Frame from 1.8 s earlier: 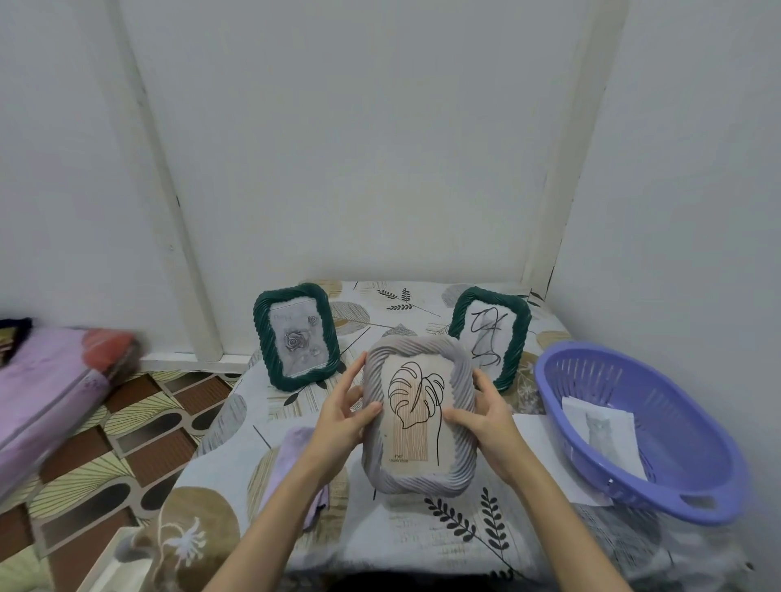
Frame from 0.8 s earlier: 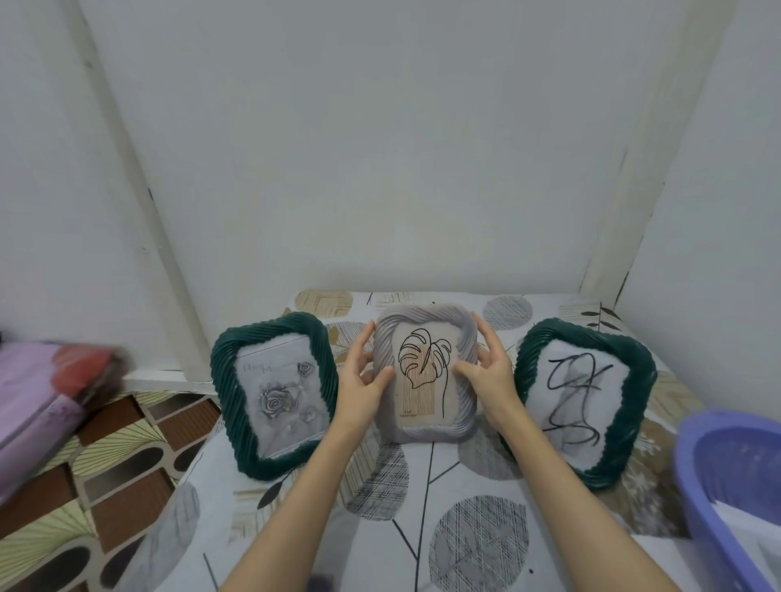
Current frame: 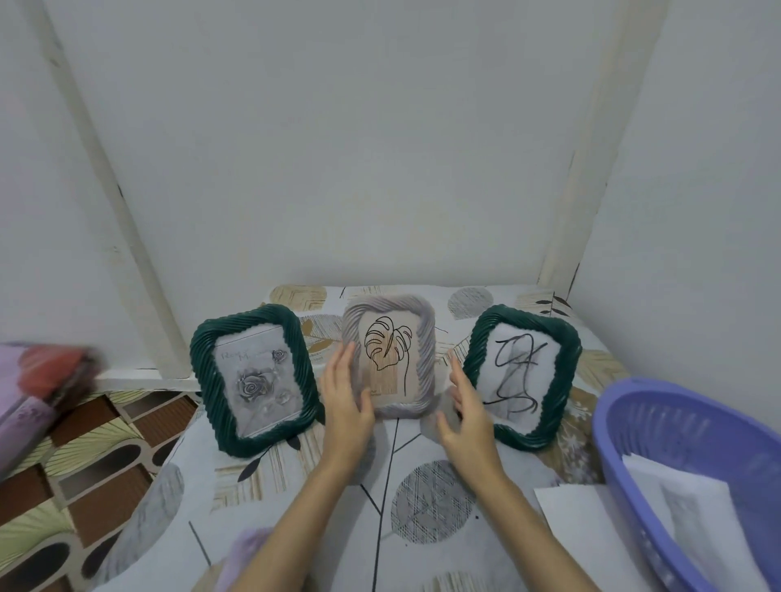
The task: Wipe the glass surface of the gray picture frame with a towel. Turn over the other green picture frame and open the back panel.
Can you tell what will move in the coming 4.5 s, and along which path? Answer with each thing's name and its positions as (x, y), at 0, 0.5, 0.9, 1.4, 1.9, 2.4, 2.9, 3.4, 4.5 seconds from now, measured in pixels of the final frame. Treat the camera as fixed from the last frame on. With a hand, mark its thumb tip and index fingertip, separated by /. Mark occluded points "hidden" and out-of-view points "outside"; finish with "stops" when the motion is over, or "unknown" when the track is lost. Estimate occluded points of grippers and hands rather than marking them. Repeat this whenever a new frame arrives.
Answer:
green picture frame: (520, 376) (519, 375) (485, 419) (458, 549) outside outside outside (442, 586) outside
brown cardboard back panel: hidden hidden hidden hidden outside outside outside (439, 581) outside
white paper sheet with faint sketch: (519, 377) (517, 376) (486, 419) (460, 550) hidden hidden hidden hidden hidden
left hand: (368, 386)/(354, 341) (482, 403)/(467, 347) (448, 431)/(433, 387) (444, 563)/(450, 510) (385, 502)/(393, 478) (386, 513)/(388, 475) (390, 497)/(391, 482) (425, 535)/(378, 461) outside
right hand: (434, 412)/(450, 353) (536, 435)/(576, 372) (519, 477)/(548, 399) (492, 483)/(511, 424) (552, 542)/(540, 486) (487, 522)/(478, 486) (472, 500)/(473, 496) (450, 508)/(473, 463) outside

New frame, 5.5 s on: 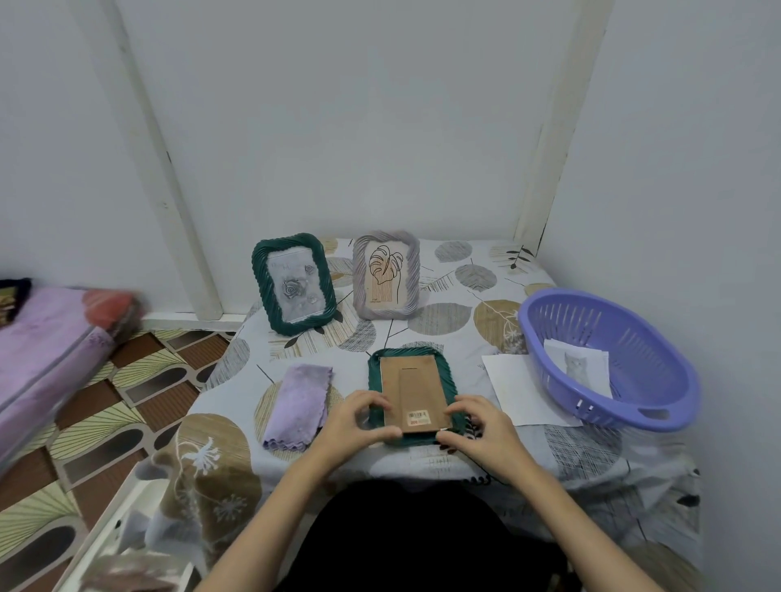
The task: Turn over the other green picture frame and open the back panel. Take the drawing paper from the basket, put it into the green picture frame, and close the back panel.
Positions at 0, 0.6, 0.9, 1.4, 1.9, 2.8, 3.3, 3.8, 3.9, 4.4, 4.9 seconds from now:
green picture frame: (414, 395) (419, 399) (419, 399) (419, 399) (420, 399) (441, 396) (428, 398) stops
brown cardboard back panel: (412, 393) (416, 386) (416, 385) (406, 378) (407, 385) (349, 397) stops
white paper sheet with faint sketch: hidden hidden hidden (441, 391) (441, 391) (441, 391) (425, 393) (434, 366) (434, 354) (511, 366) (538, 389)
left hand: (405, 436)/(397, 416) (407, 404)/(405, 394) (395, 383)/(381, 366) (379, 375)/(376, 367) (383, 376)/(378, 371) (326, 389)/(317, 382) (401, 389)/(395, 380) (415, 383)/(416, 363) (428, 371)/(428, 345) (496, 385)/(488, 355) (514, 387)/(508, 370)
right hand: (438, 437)/(441, 419) (424, 430)/(431, 403) (424, 431)/(432, 404) (453, 396)/(459, 381) (447, 401)/(454, 384) (479, 407)/(481, 388) (435, 400)/(453, 404) (454, 377)/(461, 380) (457, 365)/(465, 365) (567, 387)/(567, 378) (568, 375)/(567, 363)

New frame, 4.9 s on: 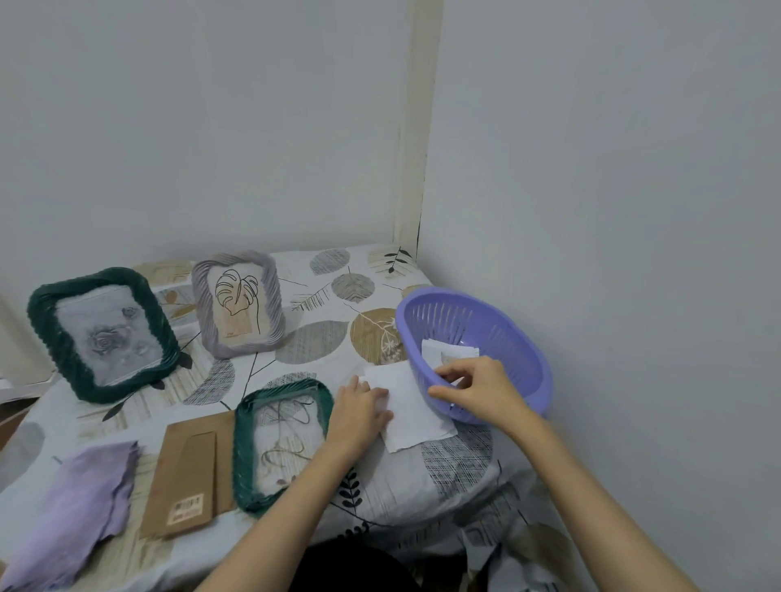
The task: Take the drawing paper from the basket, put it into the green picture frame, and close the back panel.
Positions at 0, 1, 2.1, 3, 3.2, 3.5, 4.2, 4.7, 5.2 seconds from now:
white paper with cat drawing: (449, 356) (450, 375) (298, 388) (294, 439) stops
left hand: (390, 407)/(384, 387) (414, 368)/(401, 343) (260, 405)/(259, 379) (268, 481)/(265, 431) (266, 487)/(264, 430) stops
right hand: (431, 390)/(430, 377) (485, 398)/(490, 386) (324, 407)/(321, 380) (308, 447)/(313, 426) (303, 451)/(309, 416) (300, 460)/(308, 421) (303, 445)/(314, 405) (307, 448)/(309, 418) (310, 449)/(309, 420)

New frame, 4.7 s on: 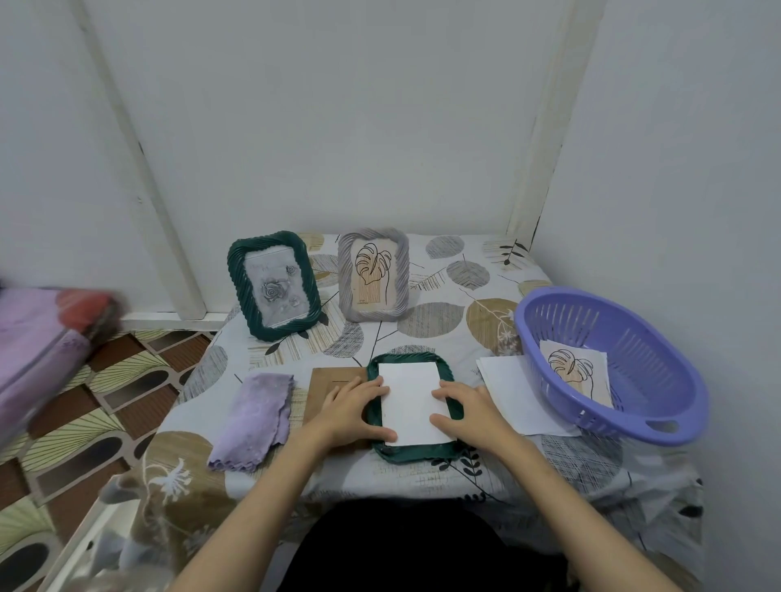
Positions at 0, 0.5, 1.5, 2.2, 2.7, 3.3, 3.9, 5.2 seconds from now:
brown cardboard back panel: (332, 398) (332, 398) (349, 373) (417, 396) (416, 399) (416, 401) stops
left hand: (398, 436)/(390, 384) (397, 437)/(389, 385) (360, 366)/(329, 359) (399, 403)/(383, 366) (395, 410)/(382, 369) (392, 411)/(385, 387) (394, 406)/(380, 396) (400, 424)/(394, 381)
right hand: (431, 413)/(432, 387) (434, 415)/(433, 389) (453, 381)/(454, 366) (432, 409)/(442, 377) (431, 407)/(441, 372) (451, 421)/(449, 397) (448, 403)/(441, 370) (429, 371)/(434, 350)

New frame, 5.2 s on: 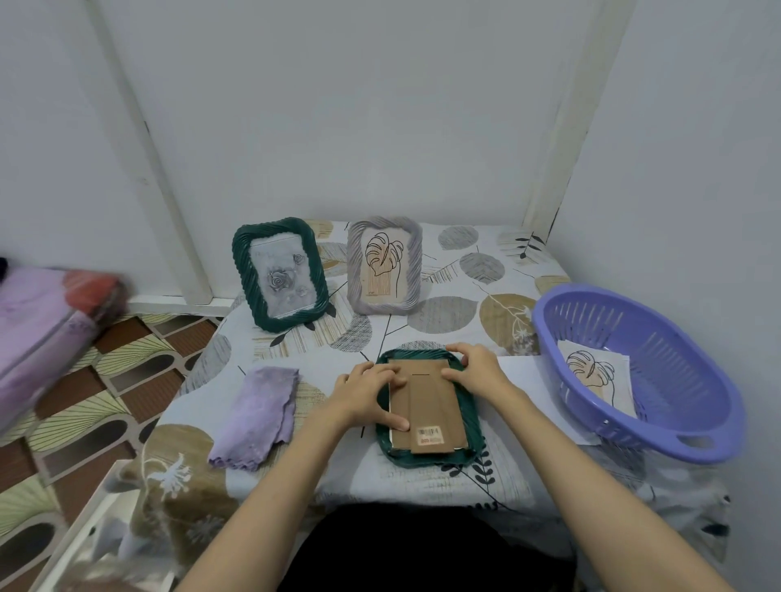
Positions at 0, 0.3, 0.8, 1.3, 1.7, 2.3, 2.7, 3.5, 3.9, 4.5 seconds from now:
green picture frame: (428, 408) (428, 408) (428, 408) (428, 408) (428, 408) (428, 408) (428, 408) (428, 408) (426, 407) (457, 375)
left hand: (409, 425)/(404, 379) (409, 423)/(404, 378) (393, 360)/(388, 349) (396, 367)/(393, 360) (398, 379)/(393, 364) (407, 450)/(405, 419) (404, 450)/(402, 418) (399, 437)/(396, 426) (387, 407)/(381, 387) (416, 392)/(408, 378)
right hand: (441, 370)/(446, 347) (441, 372)/(442, 353) (441, 371)/(454, 330) (441, 370)/(454, 332) (455, 373)/(460, 343) (464, 449)/(457, 429) (461, 448)/(454, 431) (464, 444)/(459, 441) (468, 430)/(462, 403) (473, 374)/(482, 333)

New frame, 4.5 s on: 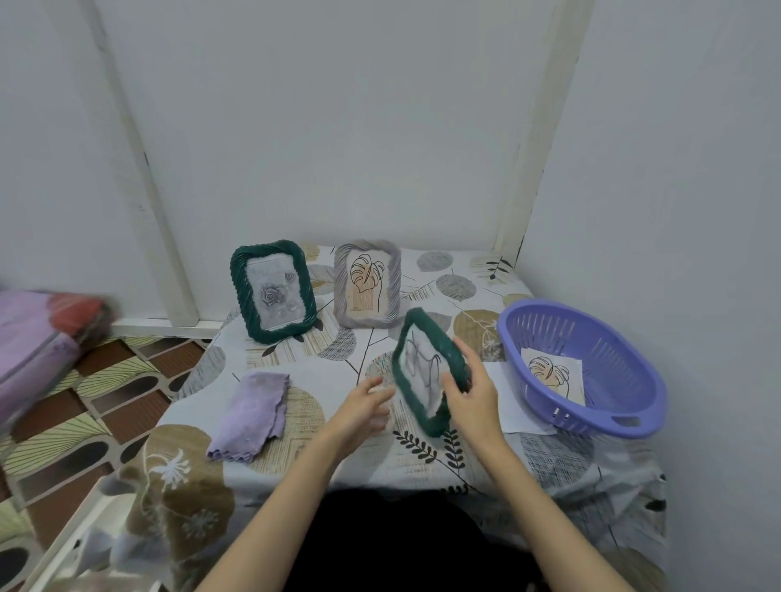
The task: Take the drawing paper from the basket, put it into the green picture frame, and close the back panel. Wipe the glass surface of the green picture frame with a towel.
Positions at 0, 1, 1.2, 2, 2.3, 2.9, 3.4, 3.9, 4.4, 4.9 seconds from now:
green picture frame: (430, 371) (386, 410) stops
white paper with cat drawing: (423, 370) (387, 405) stops
lavender towel: (250, 416) (264, 410) (292, 400) (389, 390) (364, 390) (384, 388) (381, 389) (390, 386) (379, 380) (393, 405)
left hand: (395, 389)/(388, 380) (244, 402)/(228, 395) (292, 385)/(278, 367) (357, 392)/(356, 369) (346, 386)/(353, 368) stops
right hand: (443, 369)/(450, 334) (410, 440)/(429, 417) (401, 414)/(418, 389) (395, 398)/(400, 376) (376, 404)/(366, 386) (394, 390)/(387, 375) (387, 394)/(383, 391) (396, 388)/(389, 380) (386, 379)/(377, 371) (403, 412)/(387, 402)

